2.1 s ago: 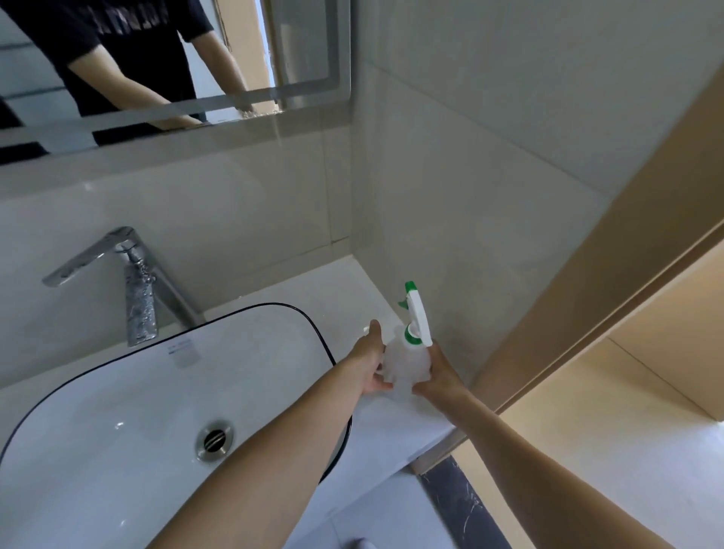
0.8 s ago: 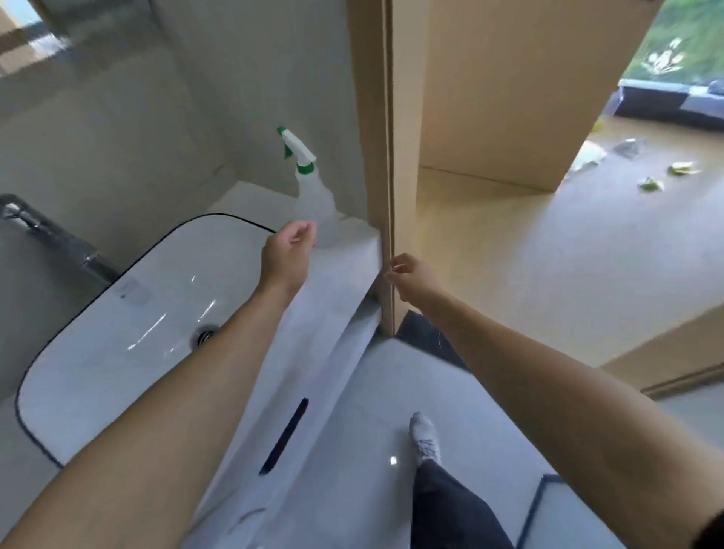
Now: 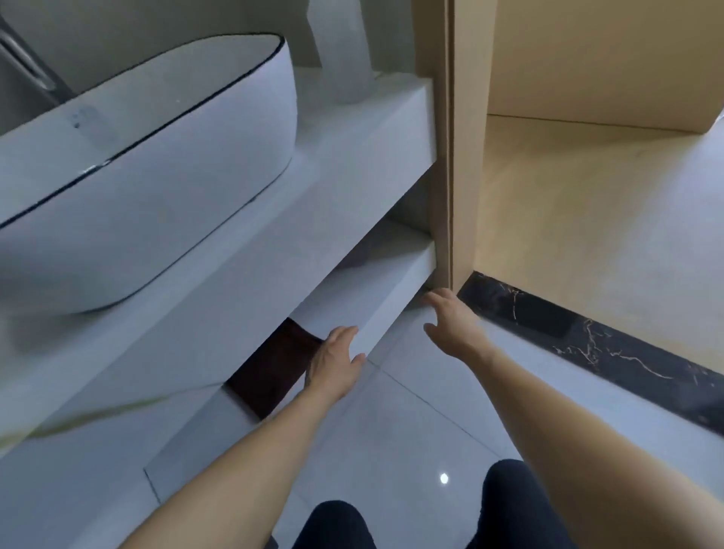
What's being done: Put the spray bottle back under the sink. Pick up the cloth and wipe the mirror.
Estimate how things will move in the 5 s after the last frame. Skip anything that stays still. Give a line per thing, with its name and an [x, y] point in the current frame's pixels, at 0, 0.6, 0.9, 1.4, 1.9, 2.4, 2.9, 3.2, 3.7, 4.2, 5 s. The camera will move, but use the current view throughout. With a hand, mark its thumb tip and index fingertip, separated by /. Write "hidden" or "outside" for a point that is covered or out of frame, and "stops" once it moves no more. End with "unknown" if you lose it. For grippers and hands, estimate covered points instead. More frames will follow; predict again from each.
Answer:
dark brown cloth: [271, 369] [271, 369] [276, 391] [365, 349] [380, 72] hidden hidden hidden hidden hidden hidden
left hand: [361, 353]/[354, 327] [307, 408]/[291, 378] [286, 416]/[300, 399] [341, 331]/[354, 329] [337, 31]/[339, 36] unknown
right hand: [429, 323]/[418, 301] [331, 377]/[296, 359] [325, 387]/[309, 374] [393, 306]/[387, 306] [456, 28]/[453, 10] unknown

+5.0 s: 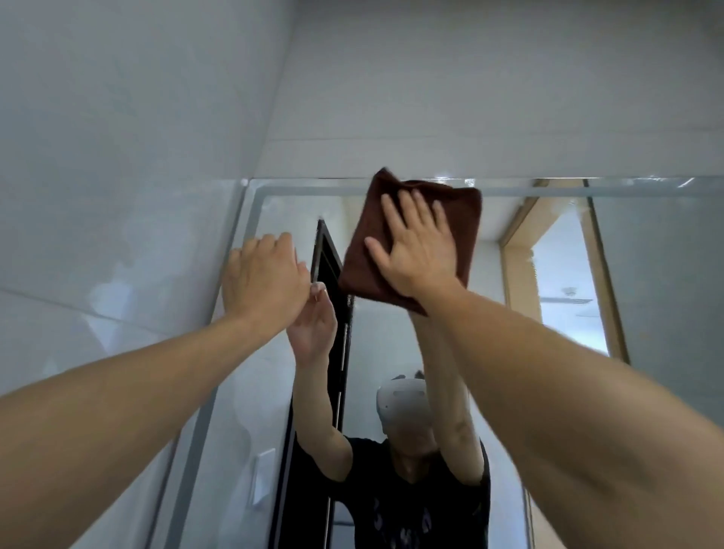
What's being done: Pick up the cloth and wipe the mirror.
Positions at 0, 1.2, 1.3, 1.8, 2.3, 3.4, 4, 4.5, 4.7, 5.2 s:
dark brown cloth: [412, 241] [278, 234] [280, 251] [525, 308] [396, 339] [555, 451] [359, 508] outside outside outside
left hand: [296, 258]/[287, 263] [217, 320]/[212, 335] [224, 325]/[215, 340] [295, 350]/[284, 355] [212, 440]/[217, 399] [398, 442]/[391, 404] [215, 535]/[202, 497] outside outside outside
right hand: [371, 237]/[391, 195] [229, 234]/[246, 194] [232, 257]/[247, 214] [472, 305]/[484, 256] [344, 343]/[363, 293] [490, 463]/[495, 391] [290, 525]/[315, 446] outside/[167, 547] outside outside

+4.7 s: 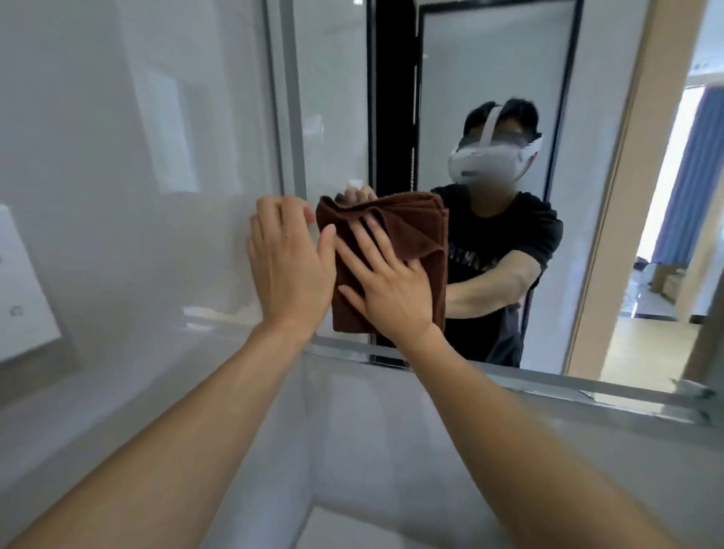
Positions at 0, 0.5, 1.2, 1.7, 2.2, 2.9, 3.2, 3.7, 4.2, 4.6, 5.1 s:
dark brown cloth: [385, 263] outside [384, 318] [427, 344] outside outside outside outside outside outside outside
left hand: [326, 228]/[309, 222] [515, 190]/[495, 183] [322, 215]/[306, 209] [406, 243]/[391, 246] outside outside outside outside unknown
right hand: [346, 279]/[345, 232] [639, 276]/[666, 213] [345, 338]/[336, 299] [385, 370]/[375, 324] [652, 217]/[662, 152] outside outside outside unknown

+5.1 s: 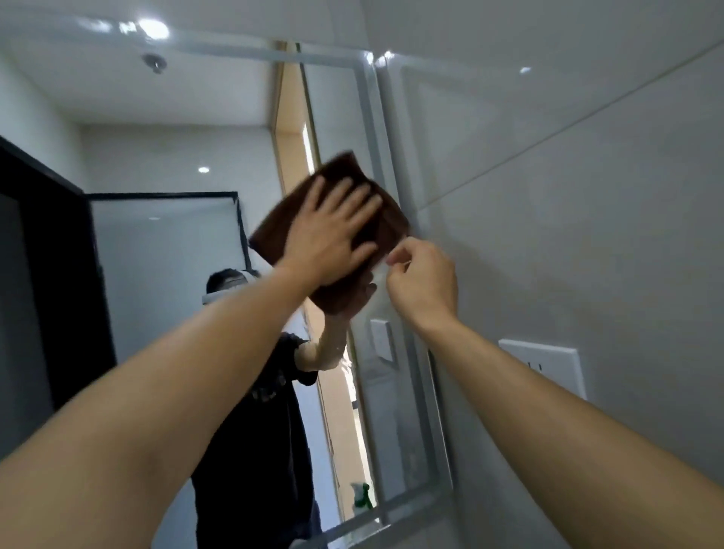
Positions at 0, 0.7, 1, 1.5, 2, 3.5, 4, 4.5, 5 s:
dark brown cloth: [330, 232] [380, 411] [322, 288] [397, 452] [319, 360] [247, 424] [143, 518] [105, 400] outside
left hand: [372, 242]/[370, 199] [419, 431]/[428, 386] [366, 305]/[368, 262] [436, 472]/[443, 427] [355, 380]/[367, 334] [292, 432]/[285, 378] [187, 539]/[215, 476] [160, 400]/[140, 342] outside/[198, 523]
right hand: [403, 263]/[389, 261] [410, 329]/[394, 315] [433, 301]/[417, 293] [442, 374]/[432, 377] [430, 351]/[415, 368] [344, 393]/[339, 389] [309, 406]/[299, 404] [276, 417]/[262, 411] [249, 441]/[237, 433]

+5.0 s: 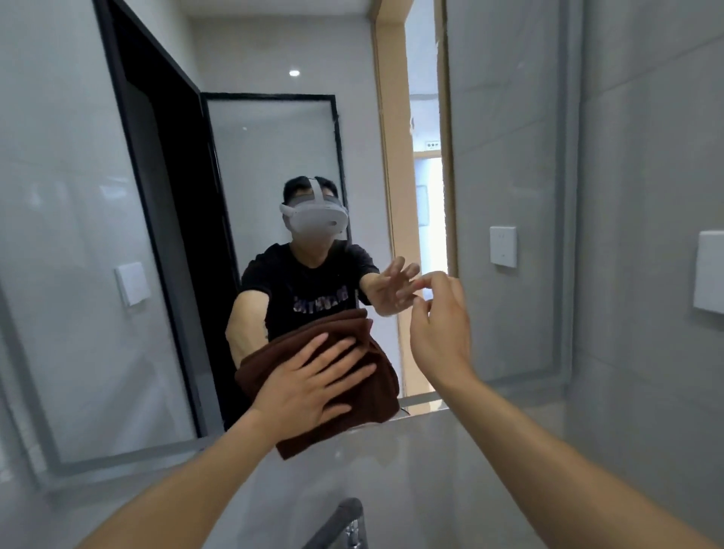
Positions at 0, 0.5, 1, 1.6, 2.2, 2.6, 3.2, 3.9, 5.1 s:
dark brown cloth: [320, 380] [374, 91] [447, 170] [130, 68] [504, 35] outside outside outside outside
left hand: [349, 398]/[367, 357] [417, 88]/[390, 37] [491, 167]/[498, 123] [156, 33]/[108, 38] [551, 9]/outside outside outside outside outside
right hand: [423, 297]/[414, 289] [492, 229]/[486, 217] [507, 139]/[501, 125] [320, 10]/outside outside outside outside outside outside

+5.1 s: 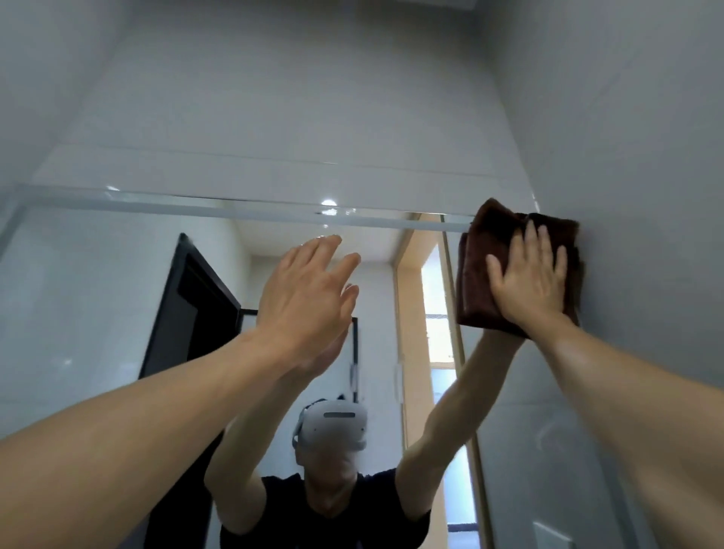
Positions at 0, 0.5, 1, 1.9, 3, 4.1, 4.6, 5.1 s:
dark brown cloth: [520, 269] [286, 250] [46, 256] [426, 317] [41, 399] [552, 471] [484, 528] outside
left hand: [352, 286]/[351, 258] [93, 275]/[98, 239] outside [327, 304]/[321, 269] outside [452, 388]/[441, 338] [242, 401]/[246, 355] outside
right hand: [492, 256]/[523, 233] [226, 240]/[259, 202] outside/[1, 199] [378, 314]/[394, 271] outside [502, 461]/[515, 401] [426, 509]/[450, 443] outside

